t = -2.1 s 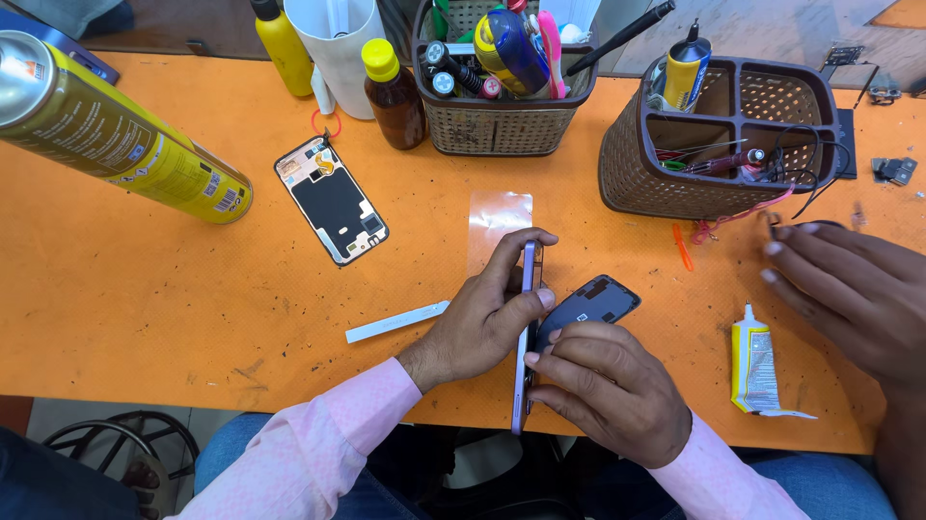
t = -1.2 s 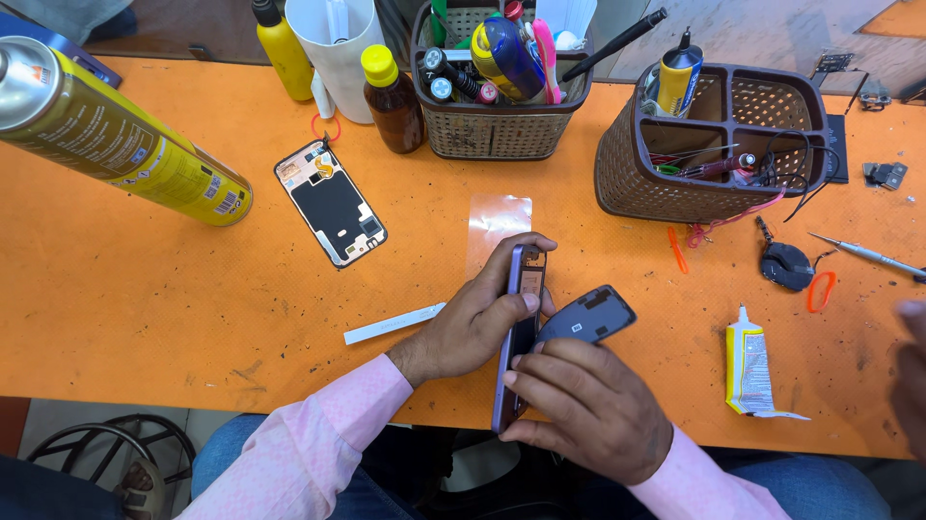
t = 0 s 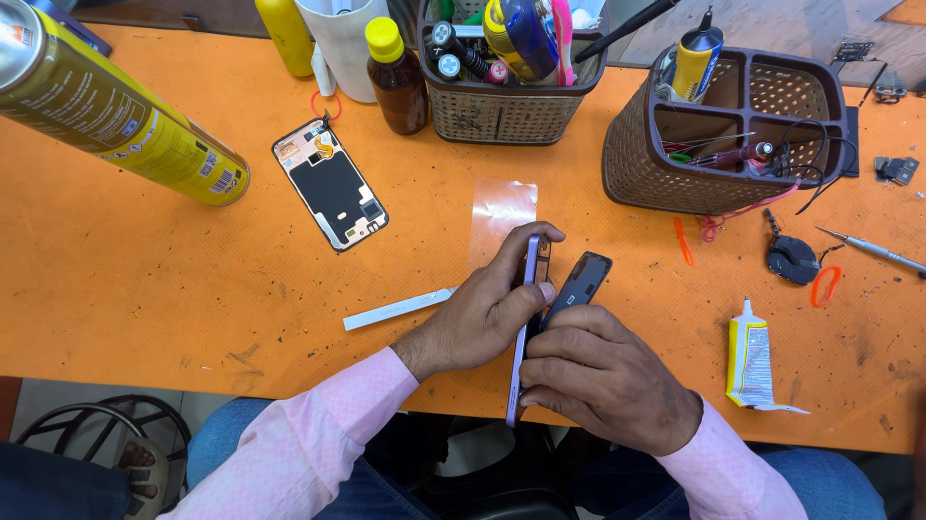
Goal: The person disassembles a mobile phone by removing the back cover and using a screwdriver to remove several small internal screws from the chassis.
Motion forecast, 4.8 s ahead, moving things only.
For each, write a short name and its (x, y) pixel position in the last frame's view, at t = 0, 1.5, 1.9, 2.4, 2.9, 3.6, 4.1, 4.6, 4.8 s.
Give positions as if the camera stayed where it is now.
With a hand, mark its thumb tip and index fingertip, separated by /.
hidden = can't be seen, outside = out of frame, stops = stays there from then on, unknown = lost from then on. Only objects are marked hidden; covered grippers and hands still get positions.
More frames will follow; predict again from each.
purple phone chassis with battery: (527, 331) (514, 323) (506, 317) (505, 323) (504, 321) (499, 321) (498, 314) (480, 307) (471, 313)
purple phone back cover: (570, 303) (540, 311) (538, 306) (538, 307) (536, 304) (531, 304) (519, 302) (506, 304) (499, 308)
left hand: (547, 292)/(556, 237) (552, 377)/(512, 245) (545, 372)/(493, 234) (554, 370)/(484, 243) (550, 362)/(481, 241) (547, 361)/(476, 239) (546, 360)/(465, 231) (534, 350)/(444, 234) (529, 349)/(431, 243)
right hand: (526, 404)/(520, 373) (531, 385)/(541, 365) (532, 372)/(548, 370) (570, 404)/(554, 374) (544, 368)/(552, 361) (546, 364)/(558, 363) (545, 363)/(557, 356) (531, 398)/(537, 350) (533, 395)/(539, 357)

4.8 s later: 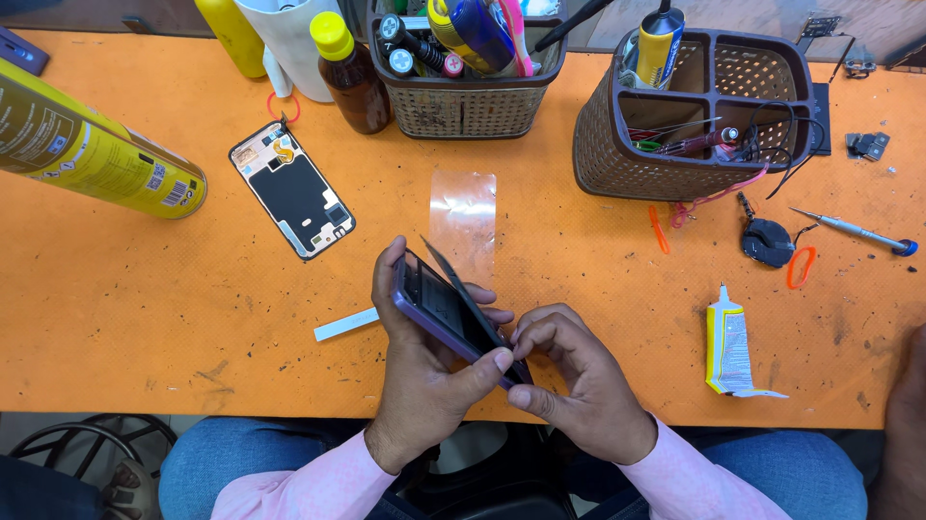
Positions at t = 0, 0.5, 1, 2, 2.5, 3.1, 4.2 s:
purple phone chassis with battery: (444, 316) (446, 321) (448, 323) (446, 325) (445, 340) (452, 336) (444, 327)
left hand: (506, 351)/(400, 245) (498, 346)/(393, 250) (497, 347)/(396, 250) (501, 356)/(397, 261) (504, 369)/(393, 274) (499, 361)/(394, 269) (492, 339)/(386, 253)
right hand: (513, 396)/(519, 355) (518, 366)/(518, 343) (522, 360)/(521, 337) (520, 366)/(517, 334) (515, 364)/(508, 334) (517, 355)/(517, 331) (522, 362)/(512, 332)

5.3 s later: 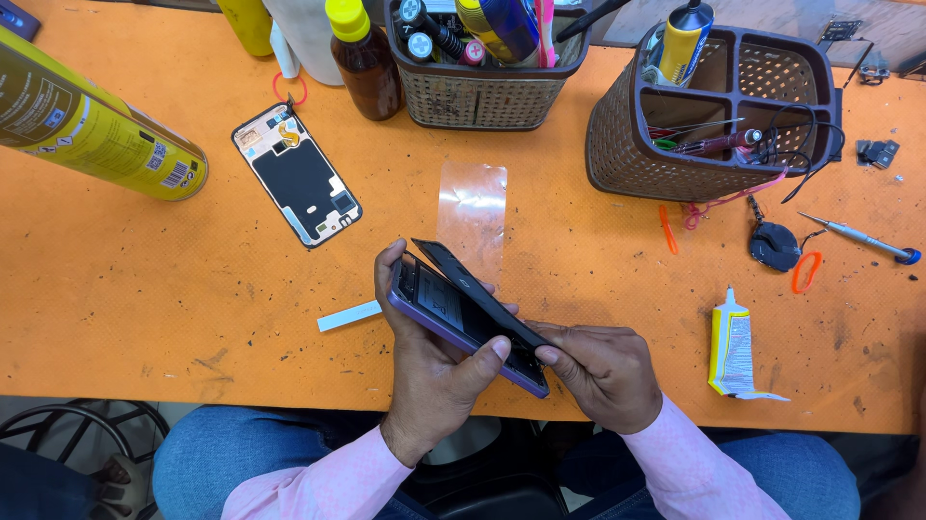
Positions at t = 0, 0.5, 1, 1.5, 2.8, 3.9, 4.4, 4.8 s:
purple phone chassis with battery: (457, 322) (459, 322) (458, 322) (460, 322) (466, 329) (468, 332) (483, 338) (486, 338)
purple phone back cover: (479, 299) (479, 297) (480, 296) (483, 292) (505, 277) (529, 273) (554, 304) (561, 305)
left hand: (504, 336)/(402, 248) (503, 337)/(402, 247) (504, 338)/(399, 245) (505, 338)/(400, 246) (498, 354)/(406, 242) (469, 328)/(432, 245) (502, 319)/(480, 243) (505, 323)/(488, 250)
right hand: (538, 350)/(530, 324) (539, 348)/(528, 321) (543, 346)/(531, 321) (545, 342)/(538, 333) (578, 322)/(556, 330) (605, 306)/(573, 318) (573, 330)/(557, 320) (575, 320)/(557, 326)

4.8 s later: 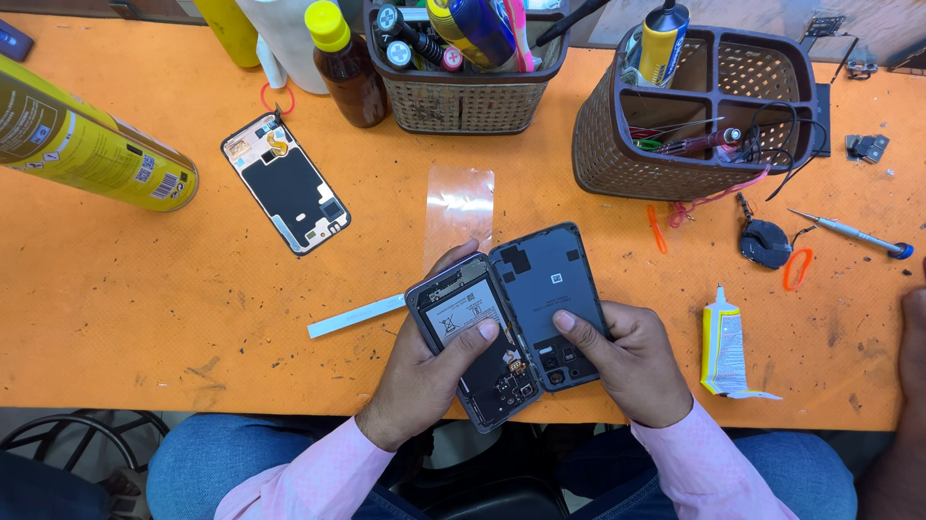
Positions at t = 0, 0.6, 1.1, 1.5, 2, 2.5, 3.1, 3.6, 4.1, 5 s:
purple phone chassis with battery: (473, 341) (474, 346) (475, 342) (476, 340) (477, 340) (478, 340) (456, 324) (513, 313) (536, 315) (509, 297)
purple phone back cover: (550, 306) (553, 321) (556, 318) (559, 318) (564, 316) (566, 317) (628, 293) (630, 290) (630, 302) (495, 383)
left hand: (491, 326)/(475, 253) (495, 329)/(483, 258) (491, 324)/(481, 258) (492, 323)/(481, 259) (495, 324)/(484, 257) (495, 324)/(484, 257) (466, 308)/(448, 240) (510, 297)/(490, 231) (525, 332)/(503, 252) (386, 439)/(405, 415)
right hand: (563, 321)/(547, 327) (544, 339)/(534, 334) (547, 328)/(537, 329) (550, 326)/(540, 329) (553, 327)/(541, 328) (557, 326)/(545, 327) (611, 296)/(601, 292) (639, 314)/(623, 267) (648, 317)/(633, 274) (626, 298)/(547, 321)

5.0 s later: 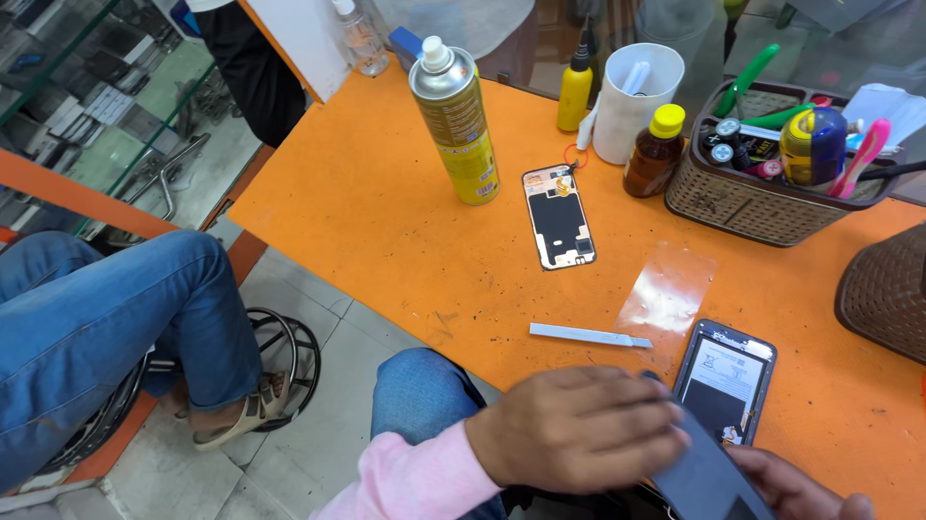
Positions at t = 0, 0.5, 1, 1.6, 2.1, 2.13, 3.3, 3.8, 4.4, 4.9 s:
purple phone chassis with battery: (719, 404) (719, 404) (719, 404) (719, 404) (748, 417) (747, 417) (729, 423) (746, 431) (765, 438) (818, 448)
purple phone back cover: (705, 469) (340, 242) (309, 184) (346, 203) (377, 219) stops
dark precision screwdriver: (722, 155) (722, 155) (722, 155) (722, 155) (722, 155) (722, 155) (754, 134) (772, 200) (732, 325) (739, 354)
flat white pry tool: (587, 335) (587, 335) (587, 335) (587, 335) (587, 335) (651, 348) (603, 344) stops
left hand: (644, 444)/(673, 432) (338, 272)/(336, 263) (309, 208)/(280, 194) (338, 223)/(312, 214) (628, 364)/(636, 325) (631, 364)/(640, 328) (756, 163)/(764, 154) (782, 203)/(813, 163) (747, 323)/(762, 302) (775, 383)/(762, 328)
right hand: (862, 476)/(733, 456) (791, 481)/(786, 433) (798, 486)/(799, 435) (813, 463)/(818, 423) (680, 463)/(763, 400) (682, 463)/(762, 400) (744, 510)/(793, 399) (777, 517)/(815, 408) (791, 518)/(825, 412) (813, 463)/(850, 406)

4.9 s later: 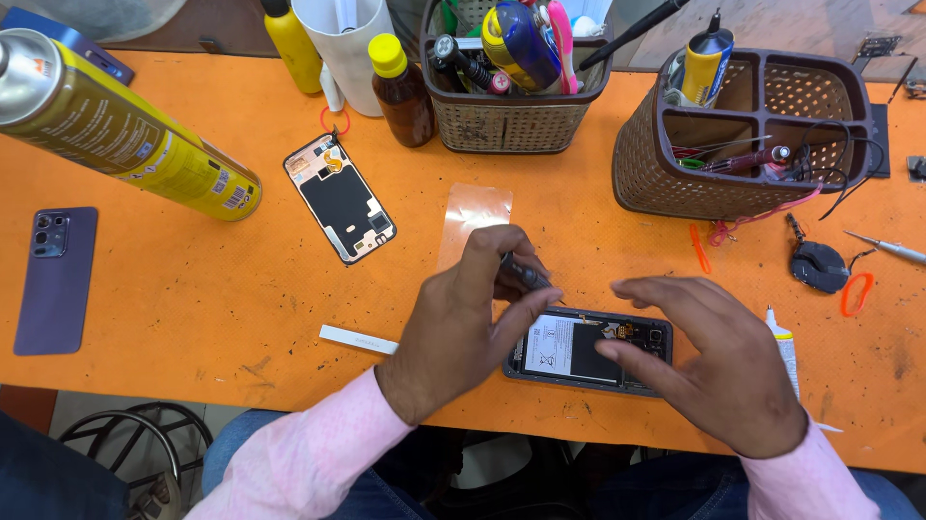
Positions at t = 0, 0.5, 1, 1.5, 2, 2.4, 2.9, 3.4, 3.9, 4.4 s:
purple phone chassis with battery: (587, 350) (587, 350) (587, 350) (603, 356) (609, 355) (609, 355) (603, 359) stops
dark precision screwdriver: (527, 274) (512, 270) hidden hidden hidden hidden hidden hidden (528, 295) (519, 303)
yellow and white glue tube: (783, 354) (783, 354) (783, 354) (783, 354) (802, 350) (812, 384) (801, 389) stops
left hand: (552, 299)/(524, 249) (545, 286)/(503, 230) (549, 322)/(558, 264) (540, 337)/(569, 296) (567, 317)/(554, 281) (551, 328)/(571, 290) (559, 328)/(579, 288) (557, 321)/(571, 272) (558, 316)/(547, 261) (547, 321)/(536, 270)
right hand: (607, 356)/(622, 291) (592, 314)/(602, 305) (638, 283)/(648, 264) (591, 324)/(610, 283) (638, 271)/(646, 252) (610, 312)/(615, 278) (573, 344)/(578, 309) (564, 342)/(573, 310) (554, 337)/(562, 311) (582, 295)/(583, 281)

